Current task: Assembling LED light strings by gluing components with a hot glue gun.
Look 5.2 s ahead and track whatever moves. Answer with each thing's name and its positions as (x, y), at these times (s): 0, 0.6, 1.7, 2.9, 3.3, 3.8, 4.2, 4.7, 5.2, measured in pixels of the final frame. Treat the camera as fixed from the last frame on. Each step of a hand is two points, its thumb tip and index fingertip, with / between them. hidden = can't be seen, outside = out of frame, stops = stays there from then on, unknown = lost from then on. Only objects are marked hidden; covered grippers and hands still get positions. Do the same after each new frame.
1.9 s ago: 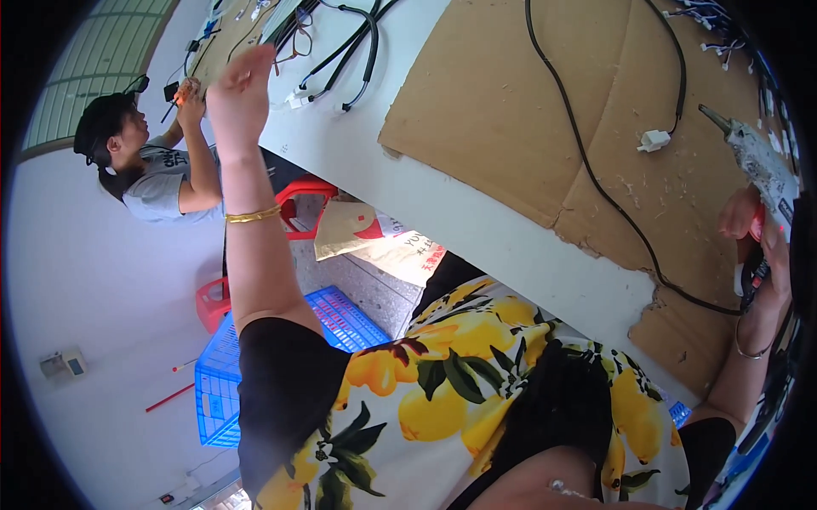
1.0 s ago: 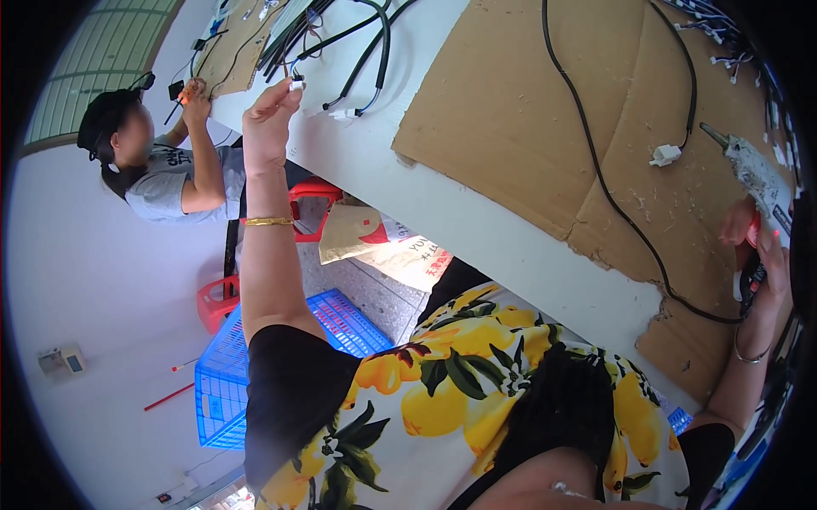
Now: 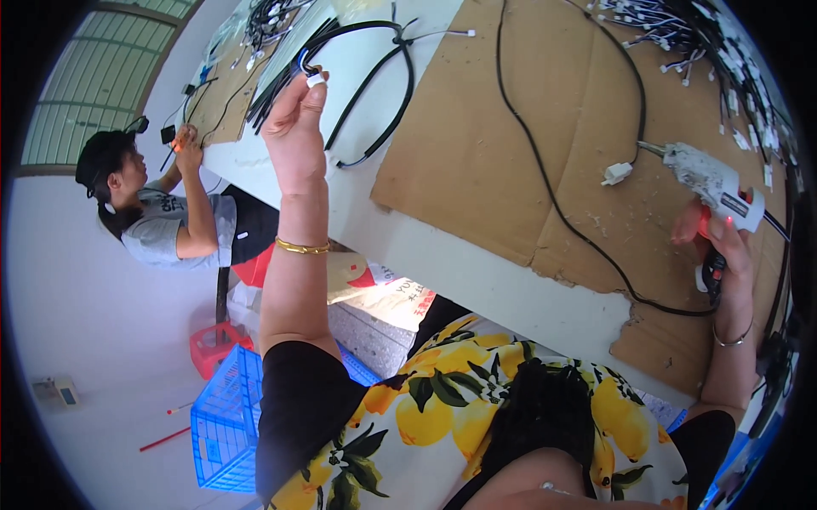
black sleeved cable with white connector: (355, 27) (591, 24) (646, 88) (649, 90) (649, 84) (653, 88) (636, 58) (452, 47) (308, 86)
left hand: (320, 87)/(313, 72) (532, 64)/(530, 44) (597, 127)/(601, 108) (599, 132)/(604, 110) (599, 131)/(603, 110) (603, 134)/(608, 115) (591, 112)/(588, 95) (424, 26)/(427, 19) (284, 133)/(277, 121)
right hand: (715, 221)/(693, 205) (711, 224)/(689, 189) (694, 217)/(687, 200) (694, 216)/(686, 206) (698, 217)/(690, 206) (697, 216)/(690, 205) (702, 214)/(693, 209) (724, 218)/(706, 217) (719, 214)/(700, 217)

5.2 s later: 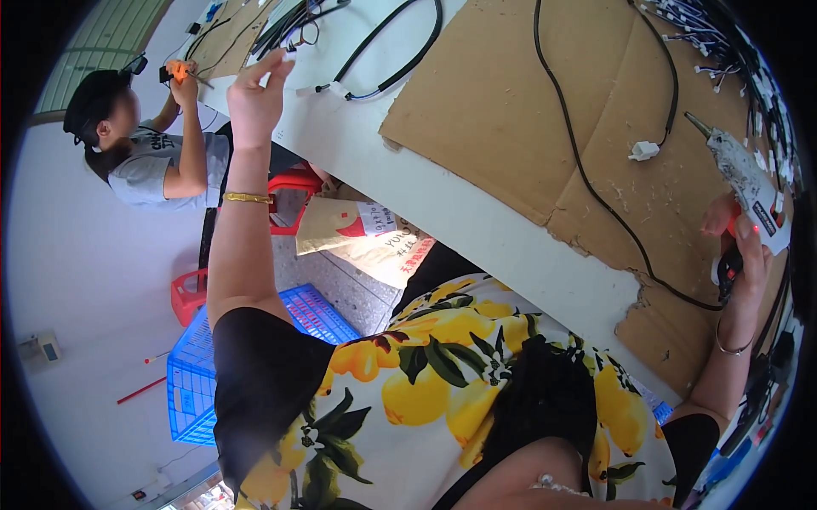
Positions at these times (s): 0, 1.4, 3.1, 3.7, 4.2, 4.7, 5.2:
white hot glue gun: (746, 182) (744, 187) (735, 194) (729, 194) stops
black sleeved cable with white connector: (322, 14) (358, 33) (380, 11) stops
black sleeved cable with white connector: (371, 36) (371, 36) (487, 62) (476, 9) outside (386, 21) (387, 27)
left hand: (288, 63)/(282, 51) (312, 100)/(306, 89) (367, 82)/(359, 52) (356, 81)/(358, 61) (330, 83)/(335, 63) (311, 87)/(305, 76) (336, 94)/(348, 77)
right hand: (745, 222)/(725, 220) (741, 219)/(723, 219) (732, 221)/(712, 222) (727, 221)/(707, 207) (724, 222)/(706, 217) (725, 219)/(707, 226) (726, 220)/(708, 225)

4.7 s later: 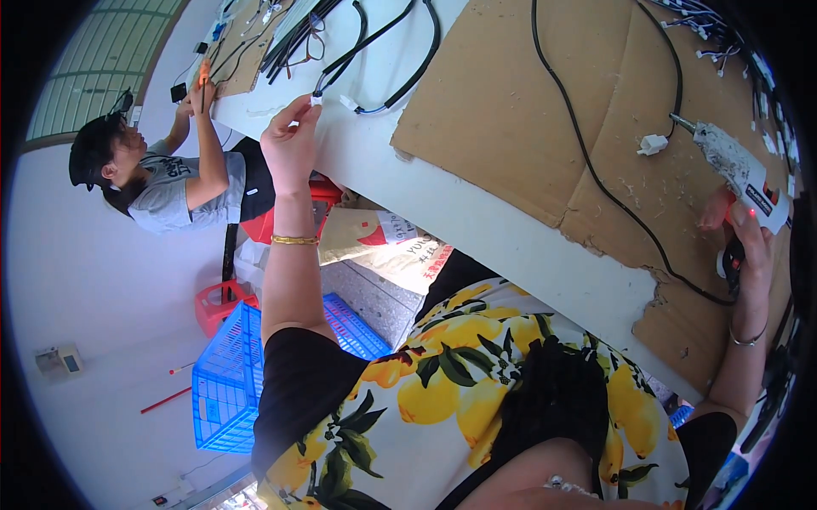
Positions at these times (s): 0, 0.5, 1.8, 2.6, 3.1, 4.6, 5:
white hot glue gun: (740, 175) (741, 175) (737, 171) (739, 185) (740, 167) (750, 152) (747, 154)
black sleeved cable with white connector: (375, 36) (371, 46) (371, 46) (348, 51) (350, 31) stops
black sleeved cable with white connector: (431, 51) (431, 51) (368, 51) (373, 38) stops
left hand: (314, 106)/(307, 96) (339, 112)/(347, 95) (346, 129)/(342, 117) (331, 110)/(326, 99) (328, 98)/(318, 84) (644, 91)/(643, 72) (646, 96)/(641, 75)
right hand: (739, 204)/(722, 213) (740, 205)/(722, 212) (737, 203)/(720, 210) (737, 209)/(719, 216) (733, 192)/(719, 187) (738, 189)/(731, 181) (736, 190)/(728, 175)

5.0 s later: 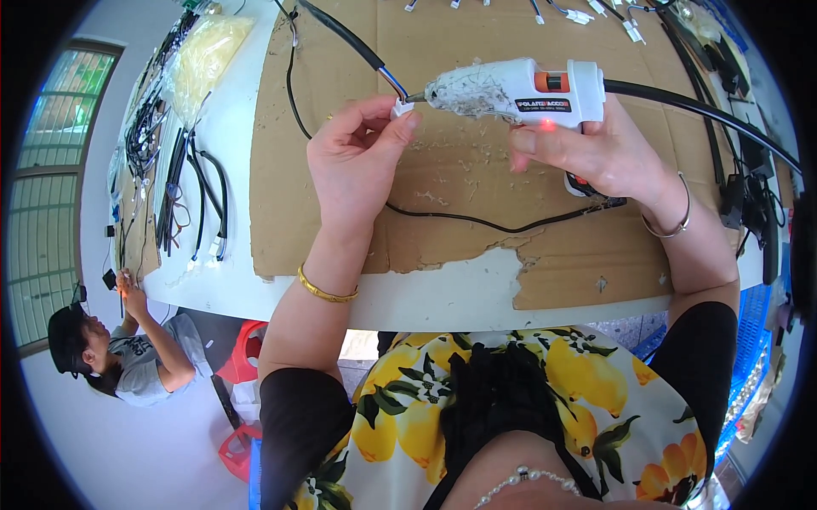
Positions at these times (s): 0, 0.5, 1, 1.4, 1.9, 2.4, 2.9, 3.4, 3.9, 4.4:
white hot glue gun: (520, 93) (514, 94) (510, 97) (514, 94) (515, 94) (515, 90) (518, 86) (522, 78) (520, 70) (515, 72)
black sleeved cable with white connector: (342, 31) (339, 35) (347, 37) (348, 32) (345, 32) (345, 32) (350, 32) (345, 30) (404, 18) (403, 17)
right hand: (522, 139)/(513, 129) (517, 151)/(503, 125) (516, 153)/(500, 128) (516, 148)/(501, 129) (514, 150)/(507, 129) (513, 146)/(505, 125) (517, 138)/(508, 124) (524, 127)/(520, 123) (522, 118)/(519, 120) (517, 120)/(520, 125)

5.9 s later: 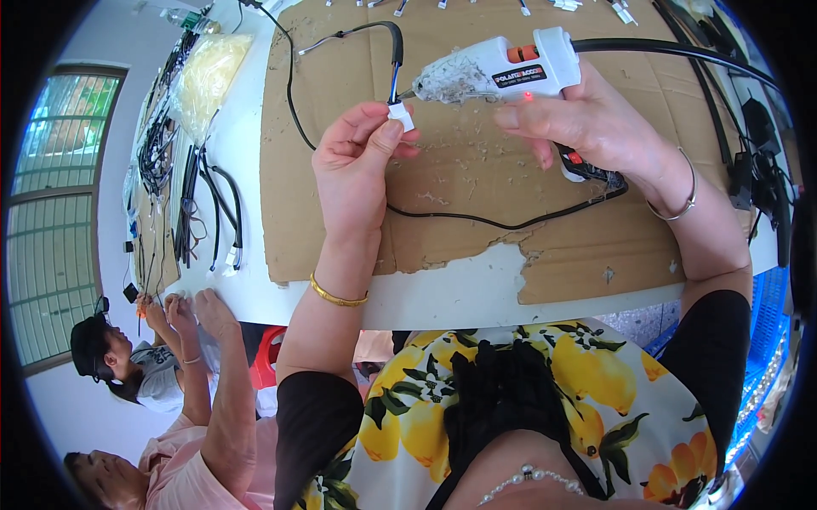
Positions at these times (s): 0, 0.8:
black sleeved cable with white connector: (396, 34) (419, 29)

